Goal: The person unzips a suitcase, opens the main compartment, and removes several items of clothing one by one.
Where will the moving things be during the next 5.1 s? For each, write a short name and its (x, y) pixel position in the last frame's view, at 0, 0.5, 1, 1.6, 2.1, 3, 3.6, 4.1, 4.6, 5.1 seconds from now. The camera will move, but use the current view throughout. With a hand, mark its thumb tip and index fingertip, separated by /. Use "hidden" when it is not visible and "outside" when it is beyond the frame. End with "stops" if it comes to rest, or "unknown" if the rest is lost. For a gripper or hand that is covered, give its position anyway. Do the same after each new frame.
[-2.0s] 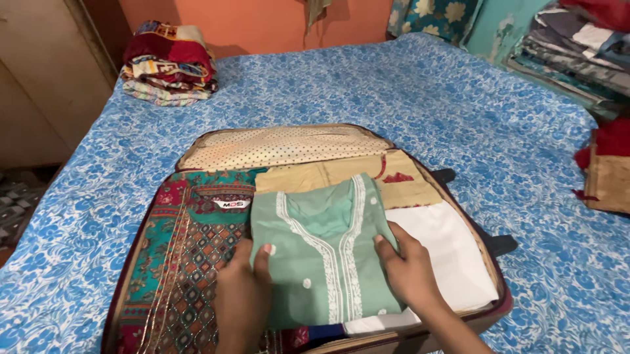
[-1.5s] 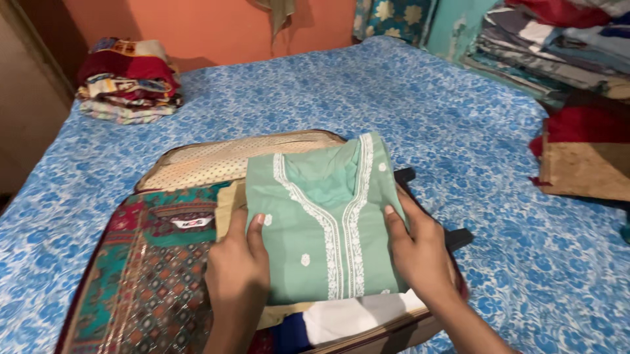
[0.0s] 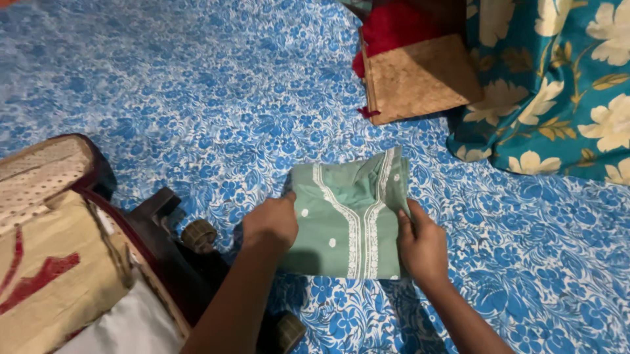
mint green embroidered kurta: (348, 218) (351, 219) (312, 206) stops
folded beige trousers: (15, 251) (15, 251) (15, 251) outside outside outside outside (105, 339) (313, 252) (380, 234)
left hand: (286, 212)/(289, 201) (274, 207)/(251, 176) outside outside outside outside outside outside (236, 283)/(220, 230) (334, 248)/(318, 215)
right hand: (401, 213)/(403, 200) (365, 238)/(388, 202) outside outside unknown

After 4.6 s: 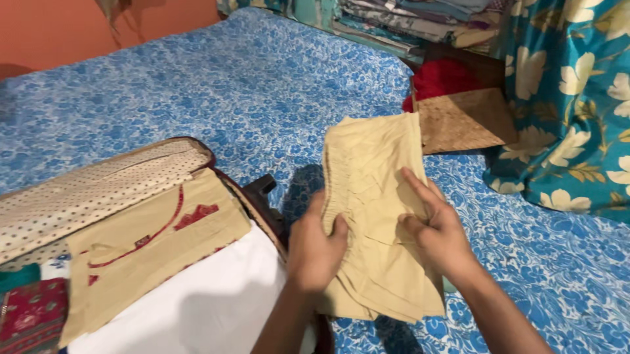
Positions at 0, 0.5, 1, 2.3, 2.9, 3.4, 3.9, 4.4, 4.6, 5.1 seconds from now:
folded beige trousers: (379, 216) (420, 222) (407, 234) (370, 252) stops
beige top with red trim: (153, 246) (153, 246) (153, 246) (153, 246) (195, 224) (191, 220) (209, 264) (225, 271) (221, 273) (217, 273)
left hand: (342, 215)/(332, 188) (387, 225)/(376, 203) (381, 239)/(369, 218) (127, 309)/(68, 277) (113, 312)/(96, 273) (17, 303)/(26, 262) (51, 344)/(14, 348) (64, 345)/(75, 337) (72, 341)/(60, 348) (73, 339)/(85, 334)
right hand: (403, 220)/(404, 172) (436, 226)/(441, 190) (424, 241)/(427, 211) (202, 284)/(208, 231) (181, 265)/(213, 232) (200, 217)/(203, 223) (167, 254)/(199, 236) (171, 268)/(198, 252) (174, 270)/(193, 244) (181, 273)/(194, 251)

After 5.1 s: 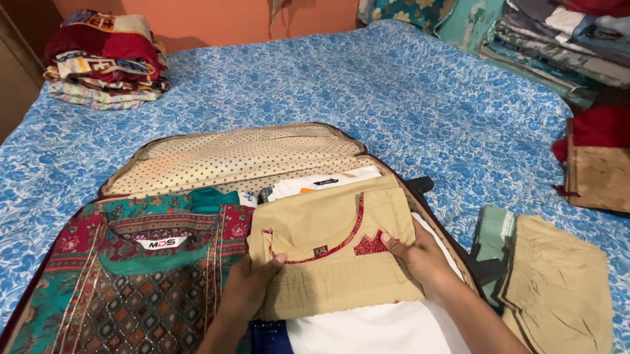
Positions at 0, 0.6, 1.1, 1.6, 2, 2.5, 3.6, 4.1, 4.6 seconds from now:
beige top with red trim: (335, 251) (341, 254) (340, 253) (357, 235) (408, 217) (490, 212) (574, 232) (542, 254) (540, 263)
left hand: (281, 257)/(279, 258) (283, 262)/(254, 266) (286, 259)/(280, 257) (298, 236)/(299, 227) (343, 217)/(343, 211) (418, 204)/(412, 201) (514, 217)/(497, 212) (477, 235)/(466, 226) (516, 207)/(500, 174)
right hand: (382, 235)/(385, 220) (391, 242)/(390, 226) (392, 243)/(392, 226) (418, 220)/(412, 214) (470, 206)/(461, 199) (553, 209)/(540, 204) (627, 244)/(624, 235) (586, 268)/(597, 265) (547, 240)/(584, 198)

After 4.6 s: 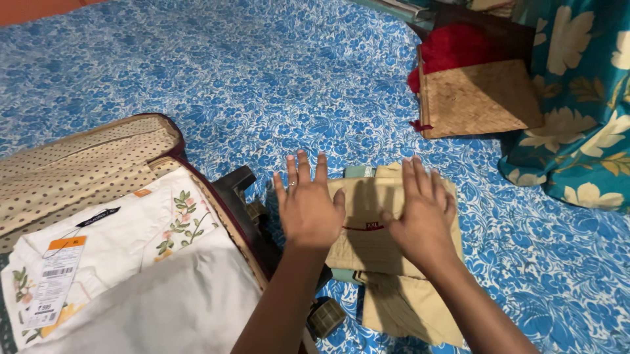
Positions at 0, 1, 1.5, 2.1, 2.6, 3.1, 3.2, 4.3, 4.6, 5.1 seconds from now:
plain white folded garment: (167, 300) (167, 300) outside outside outside outside outside outside outside outside
left hand: (341, 191)/(318, 152) (89, 353)/(29, 316) outside/(60, 332) outside outside outside outside outside outside outside
right hand: (384, 217)/(409, 158) (150, 319)/(146, 256) outside/(121, 293) outside outside/(69, 247) outside/(222, 318) outside/(209, 339) outside/(191, 307) (124, 352)/(203, 308) (121, 335)/(156, 280)

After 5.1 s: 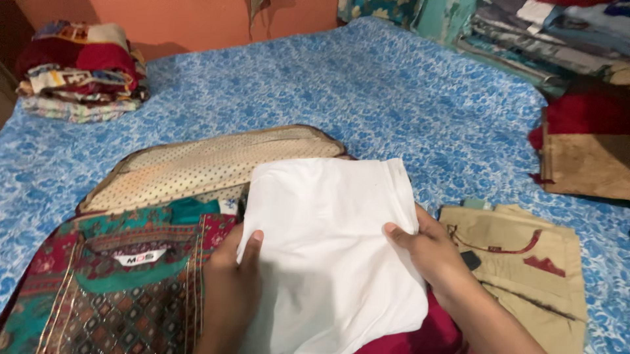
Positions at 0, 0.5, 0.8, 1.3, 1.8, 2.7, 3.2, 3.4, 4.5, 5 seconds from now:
plain white folded garment: (333, 251) (427, 214) (532, 220) (615, 252) (611, 302) (567, 288) stops
white floral top with tag: (304, 221) (304, 221) (304, 221) (304, 221) (304, 221) (304, 221) (304, 221) (304, 221) (304, 221) (317, 214)
left hand: (257, 230)/(256, 220) (372, 168)/(361, 160) (479, 172)/(461, 164) (577, 198)/(558, 183) (574, 249)/(562, 232) (607, 256)/(588, 217) (612, 232)/(564, 185) (577, 225)/(541, 177) (332, 282)/(309, 226) (302, 259)/(315, 237)
right hand: (385, 223)/(389, 206) (515, 180)/(514, 169) outside outside outside (604, 276)/(624, 254) (597, 258)/(629, 225) (581, 250)/(609, 214) (364, 268)/(365, 221) (355, 262)/(340, 224)

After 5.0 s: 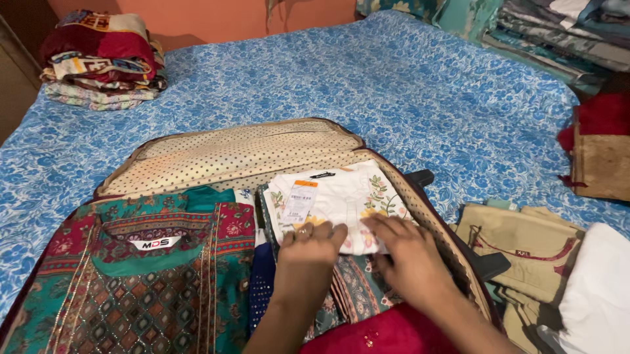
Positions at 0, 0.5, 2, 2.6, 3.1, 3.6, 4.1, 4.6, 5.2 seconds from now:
white floral top with tag: (337, 208) (327, 217) (336, 245) (340, 245) (337, 245) (339, 247) (336, 242) (333, 227) (336, 215)
left hand: (324, 251)/(338, 229) (244, 220)/(289, 221) (286, 217)/(290, 226) (283, 234)/(258, 236) (291, 240)/(275, 238) (286, 235)/(271, 241) (271, 233)/(276, 229) (262, 222)/(271, 219) (261, 204)/(274, 202)
right hand: (380, 257)/(365, 217) (372, 252)/(354, 222) (364, 242)/(376, 216) (376, 229)/(377, 227) (374, 231)/(374, 219) (373, 233)/(373, 224) (377, 225)/(374, 214) (382, 208)/(377, 196) (400, 192)/(392, 182)

